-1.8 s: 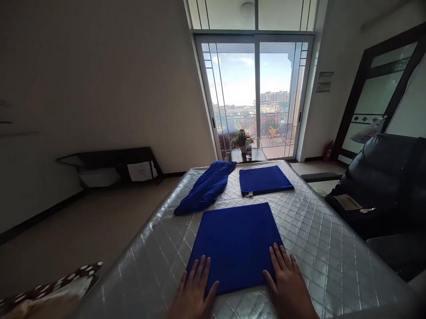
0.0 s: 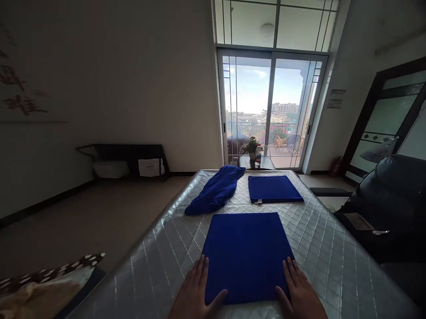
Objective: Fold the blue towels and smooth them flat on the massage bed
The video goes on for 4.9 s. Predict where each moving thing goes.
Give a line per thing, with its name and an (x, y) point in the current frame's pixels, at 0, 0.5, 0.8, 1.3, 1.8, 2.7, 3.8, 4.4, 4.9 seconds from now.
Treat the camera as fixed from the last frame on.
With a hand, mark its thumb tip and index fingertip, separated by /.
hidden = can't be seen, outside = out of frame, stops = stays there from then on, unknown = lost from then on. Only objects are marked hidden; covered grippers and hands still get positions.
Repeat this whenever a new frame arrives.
left hand: (221, 290)/(207, 259) (219, 292)/(205, 258) (221, 290)/(204, 258) (273, 249)/(265, 231) (226, 232)/(215, 222) (195, 218)/(198, 218) (201, 223)/(205, 221) (270, 231)/(274, 229) (255, 224)/(252, 215)
right hand: (275, 287)/(281, 264) (270, 252)/(274, 235) (268, 242)/(274, 228) (270, 242)/(275, 229) (270, 242)/(275, 229) (271, 237)/(274, 225) (268, 222)/(271, 213) stops

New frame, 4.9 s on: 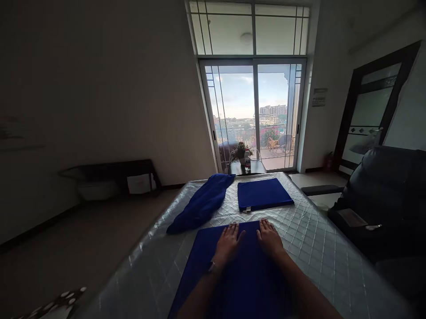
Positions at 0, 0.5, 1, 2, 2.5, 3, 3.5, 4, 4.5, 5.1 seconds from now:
left hand: (242, 236)/(239, 225) (217, 237)/(209, 228) (213, 236)/(205, 228) (214, 238)/(209, 229) (215, 236)/(205, 228) (265, 236)/(262, 225) (222, 239)/(217, 229) (210, 242)/(203, 232) stops

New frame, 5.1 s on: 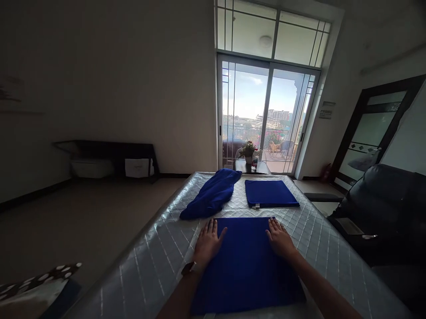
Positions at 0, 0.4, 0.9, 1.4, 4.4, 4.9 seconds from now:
left hand: (226, 229)/(215, 220) (225, 231)/(218, 220) (225, 231)/(217, 221) (279, 240)/(273, 227) unknown
right hand: (267, 231)/(269, 220) (268, 236)/(272, 226) (270, 236)/(272, 225) (272, 240)/(271, 227) (268, 237)/(271, 225) (269, 236)/(271, 225)

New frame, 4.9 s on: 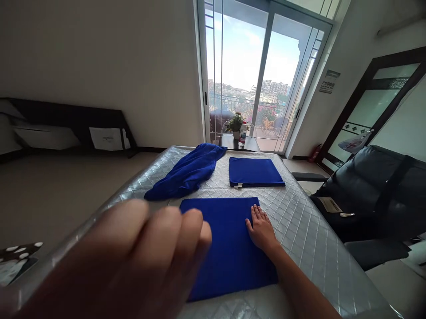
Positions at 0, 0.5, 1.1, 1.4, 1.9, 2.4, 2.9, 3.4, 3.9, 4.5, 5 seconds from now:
right hand: (247, 220)/(252, 207) (252, 224)/(249, 211) (250, 220)/(254, 208) (249, 220)/(254, 208) (248, 220)/(253, 208) (247, 219)/(252, 208) (247, 209)/(252, 199) stops

